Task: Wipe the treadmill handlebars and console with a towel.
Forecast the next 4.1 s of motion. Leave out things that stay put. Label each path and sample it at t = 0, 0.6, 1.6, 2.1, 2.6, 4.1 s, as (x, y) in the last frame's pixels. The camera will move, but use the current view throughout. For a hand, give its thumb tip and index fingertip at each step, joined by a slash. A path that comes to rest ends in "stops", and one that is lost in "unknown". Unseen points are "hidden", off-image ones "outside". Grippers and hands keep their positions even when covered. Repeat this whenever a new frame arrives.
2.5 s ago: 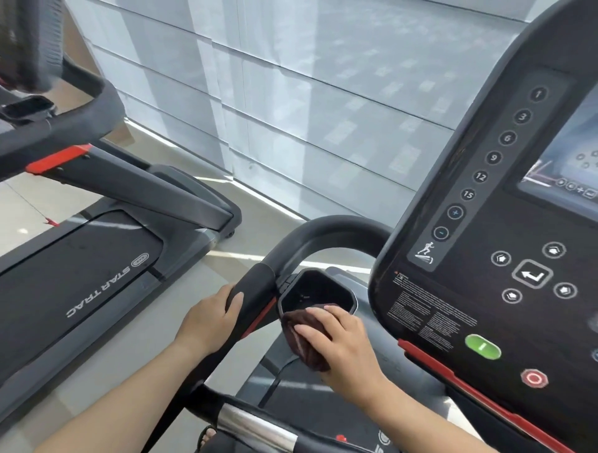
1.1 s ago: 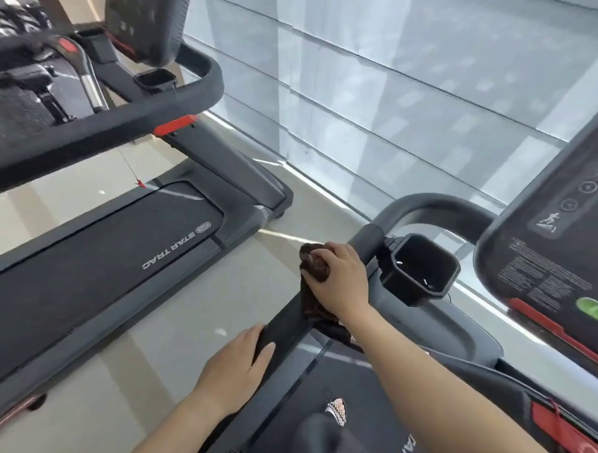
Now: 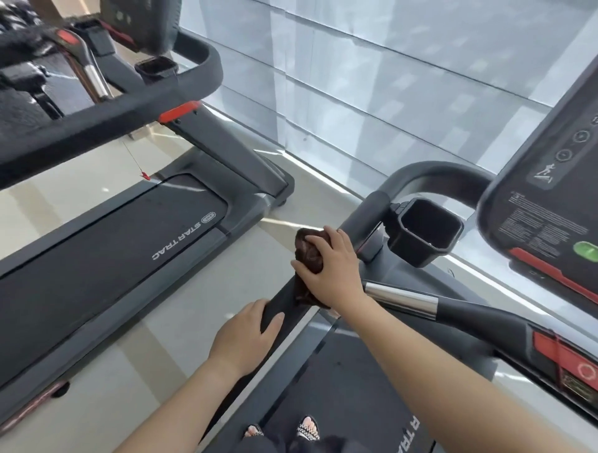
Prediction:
dark brown towel: (309, 264) (294, 283) (232, 364) (237, 366) (178, 435) (158, 436)
left hand: (280, 310)/(275, 302) (257, 341)/(252, 324) (153, 380)/(173, 362) (210, 320)/(226, 309) (241, 358)/(256, 362) (256, 384)/(260, 381)
right hand: (294, 259)/(306, 239) (282, 269)/(288, 262) (222, 344)/(267, 322) (226, 344)/(272, 323) (173, 395)/(213, 396) (151, 416)/(166, 441)

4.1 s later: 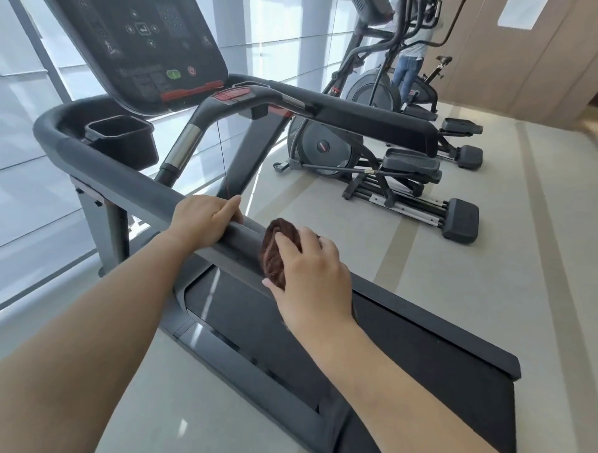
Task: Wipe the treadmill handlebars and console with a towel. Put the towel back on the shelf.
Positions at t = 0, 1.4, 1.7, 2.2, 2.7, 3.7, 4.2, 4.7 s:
dark brown towel: (278, 252) (368, 362) outside hidden hidden outside outside outside
left hand: (237, 195)/(237, 225) (282, 407)/(299, 391) outside unknown
right hand: (265, 279)/(279, 234) (351, 349)/(372, 311) outside unknown

